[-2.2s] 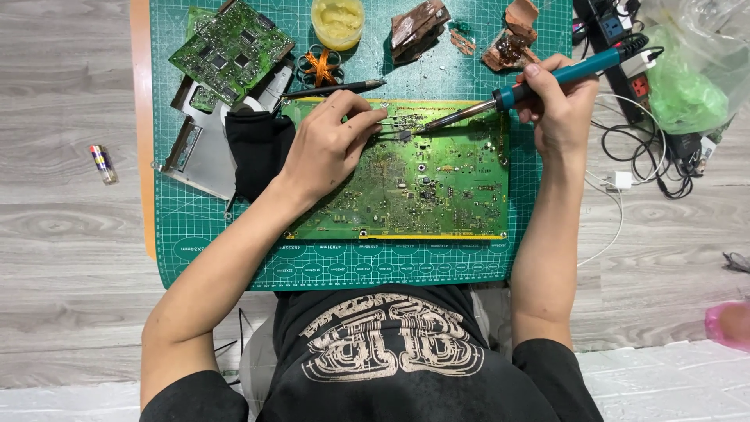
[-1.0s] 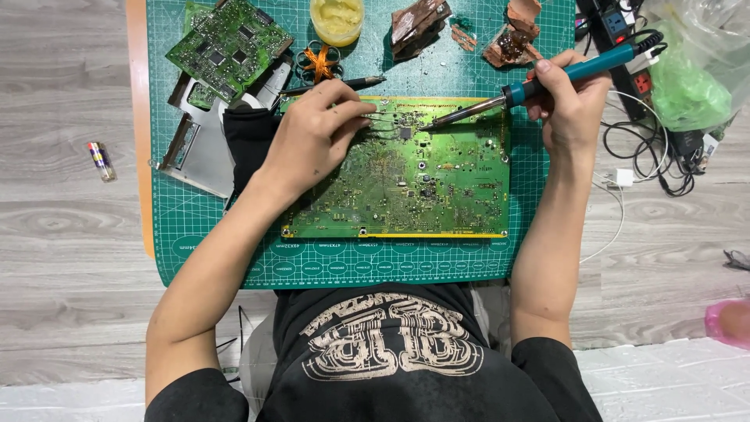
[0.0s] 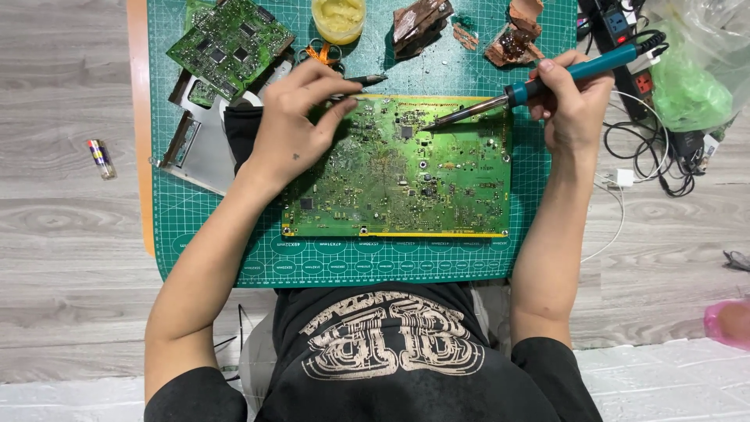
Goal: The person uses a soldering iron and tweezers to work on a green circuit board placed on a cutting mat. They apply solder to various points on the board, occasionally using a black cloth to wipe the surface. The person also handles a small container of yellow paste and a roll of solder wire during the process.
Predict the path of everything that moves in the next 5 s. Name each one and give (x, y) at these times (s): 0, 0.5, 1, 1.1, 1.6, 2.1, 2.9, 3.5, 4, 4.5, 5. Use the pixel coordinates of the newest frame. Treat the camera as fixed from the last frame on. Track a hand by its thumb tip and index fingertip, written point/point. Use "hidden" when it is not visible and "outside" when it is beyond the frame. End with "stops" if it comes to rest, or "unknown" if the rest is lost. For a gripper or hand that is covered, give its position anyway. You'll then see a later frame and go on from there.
black curved tweezers: (345, 97) (386, 119) (376, 101) (376, 101) (376, 105) (377, 107) (377, 106) (378, 109) (379, 114) stops
left hand: (357, 99)/(360, 87) (381, 120)/(387, 109) (373, 104)/(377, 88) (372, 103)/(376, 88) (376, 109)/(379, 94) (376, 110)/(378, 95) (375, 110)/(379, 95) (376, 113)/(381, 97) (379, 114)/(382, 103) stops
right hand: (540, 61)/(543, 78) (556, 59)/(557, 76) (539, 61)/(542, 80) (537, 61)/(540, 80) (537, 61)/(541, 82) (541, 60)/(544, 79) stops

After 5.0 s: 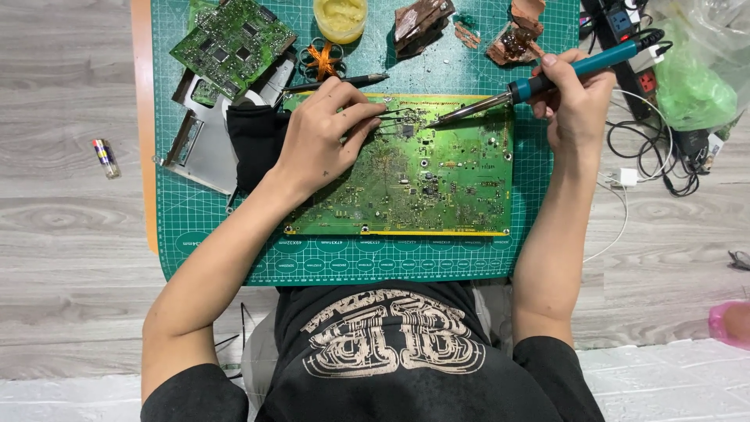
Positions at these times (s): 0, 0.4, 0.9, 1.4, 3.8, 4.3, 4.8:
teal soldering iron: (539, 84) (538, 84) (545, 84) (540, 84) (558, 84) stops
right hand: (545, 57)/(547, 78) (545, 56)/(548, 77) (552, 56)/(554, 75) (546, 58)/(549, 76) (576, 52)/(573, 75) stops

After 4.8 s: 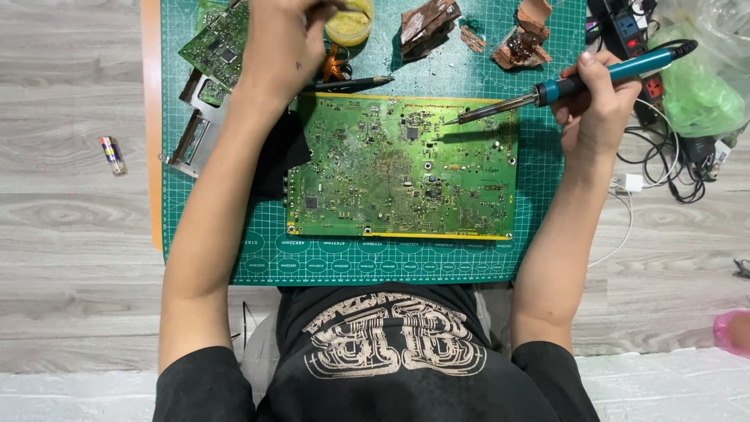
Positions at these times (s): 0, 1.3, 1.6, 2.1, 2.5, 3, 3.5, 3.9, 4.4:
teal soldering iron: (564, 88) (545, 89) stops
right hand: (583, 57)/(581, 79) (557, 55)/(557, 80) stops

